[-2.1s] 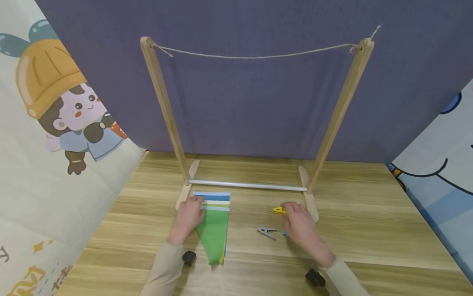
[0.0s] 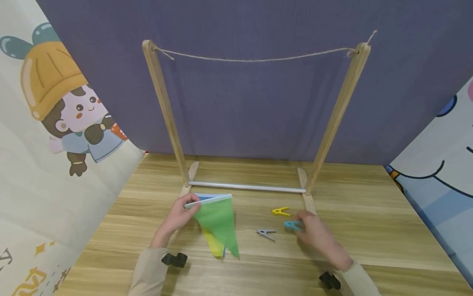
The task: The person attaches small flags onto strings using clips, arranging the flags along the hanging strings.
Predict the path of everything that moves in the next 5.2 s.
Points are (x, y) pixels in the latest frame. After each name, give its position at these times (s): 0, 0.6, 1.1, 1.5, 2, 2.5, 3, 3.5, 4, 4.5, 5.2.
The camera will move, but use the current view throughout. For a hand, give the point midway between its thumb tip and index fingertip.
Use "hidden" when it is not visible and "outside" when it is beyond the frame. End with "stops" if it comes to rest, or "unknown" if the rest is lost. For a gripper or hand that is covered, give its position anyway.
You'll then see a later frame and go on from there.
green triangular flag: (220, 220) (222, 210) (228, 202) (233, 197) (245, 192) (255, 185) (266, 182) (274, 171) (279, 167) (283, 160) (289, 147)
light blue clothespin: (293, 225) (296, 212) (297, 201) (298, 194) (304, 190) (309, 183) (317, 174) (325, 163) (328, 157) (329, 151) (334, 137)
left hand: (201, 207) (203, 196) (207, 187) (213, 182) (225, 175) (237, 170) (247, 163) (255, 153) (260, 147) (264, 140) (269, 125)
right hand: (300, 231) (304, 217) (305, 204) (308, 198) (314, 194) (318, 187) (327, 179) (336, 168) (339, 161) (341, 156) (347, 142)

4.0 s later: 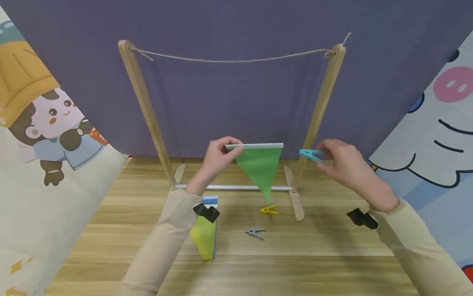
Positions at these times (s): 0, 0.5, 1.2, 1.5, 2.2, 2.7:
green triangular flag: (262, 166) (264, 160) (270, 146) (275, 141) (286, 126) (290, 111)
light blue clothespin: (310, 155) (311, 149) (315, 135) (316, 126) (323, 103) (325, 87)
left hand: (245, 147) (249, 140) (252, 126) (257, 119) (268, 103) (271, 88)
right hand: (321, 158) (323, 153) (328, 140) (329, 130) (338, 106) (344, 88)

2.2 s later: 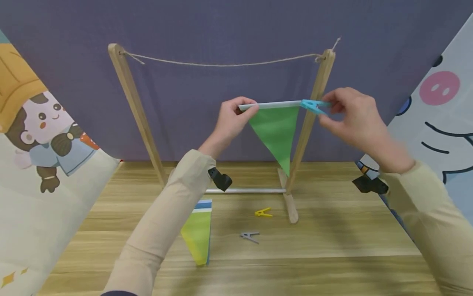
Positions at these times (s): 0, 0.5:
green triangular flag: (277, 128) (281, 114)
light blue clothespin: (313, 106) (315, 90)
left hand: (260, 106) (262, 91)
right hand: (328, 109) (332, 91)

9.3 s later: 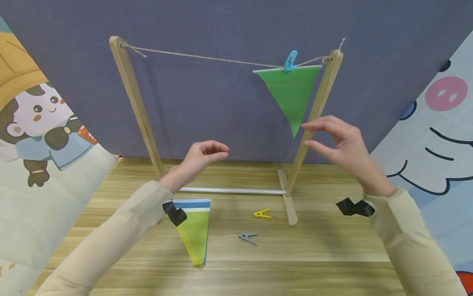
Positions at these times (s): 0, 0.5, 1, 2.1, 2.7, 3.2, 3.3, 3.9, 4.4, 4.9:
yellow triangular flag: (194, 231) (194, 231) (194, 231) (194, 231) (194, 231) (194, 231) (194, 231) (194, 230) (198, 228) (198, 217)
yellow clothespin: (262, 215) (262, 215) (262, 215) (262, 215) (262, 215) (262, 215) (262, 215) (262, 213) (262, 214) (263, 203)
left hand: (229, 153) (222, 164) (216, 173) (200, 192) (193, 197) (186, 205) (185, 207) (182, 212) (182, 213) (184, 203)
right hand: (309, 137) (297, 153) (289, 167) (275, 190) (268, 201) (266, 209) (267, 210) (269, 212) (268, 216) (268, 209)

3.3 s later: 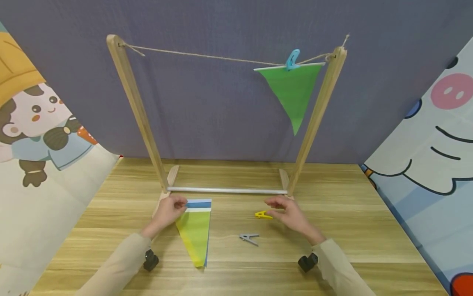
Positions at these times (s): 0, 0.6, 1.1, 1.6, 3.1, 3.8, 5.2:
yellow triangular flag: (194, 231) (194, 231) (198, 229) (198, 218) (215, 196) (223, 185) (230, 171)
yellow clothespin: (263, 215) (263, 214) (264, 214) (264, 204) (267, 182) (272, 168) (274, 142)
left hand: (186, 208) (182, 212) (183, 213) (185, 204) (200, 181) (208, 169) (214, 151)
right hand: (268, 210) (270, 212) (270, 217) (269, 209) (275, 185) (281, 170) (285, 145)

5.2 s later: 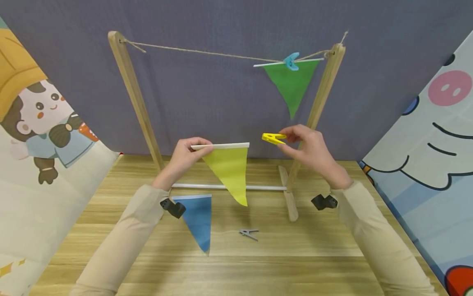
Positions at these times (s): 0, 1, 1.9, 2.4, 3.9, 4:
yellow triangular flag: (230, 167) (236, 149) (237, 141) (237, 134) (234, 105) (234, 103)
yellow clothespin: (273, 138) (277, 118) (274, 105) (272, 99) (263, 78) (261, 77)
left hand: (214, 148) (220, 129) (222, 119) (222, 111) (215, 77) (215, 75)
right hand: (284, 141) (288, 119) (286, 105) (285, 99) (275, 75) (273, 73)

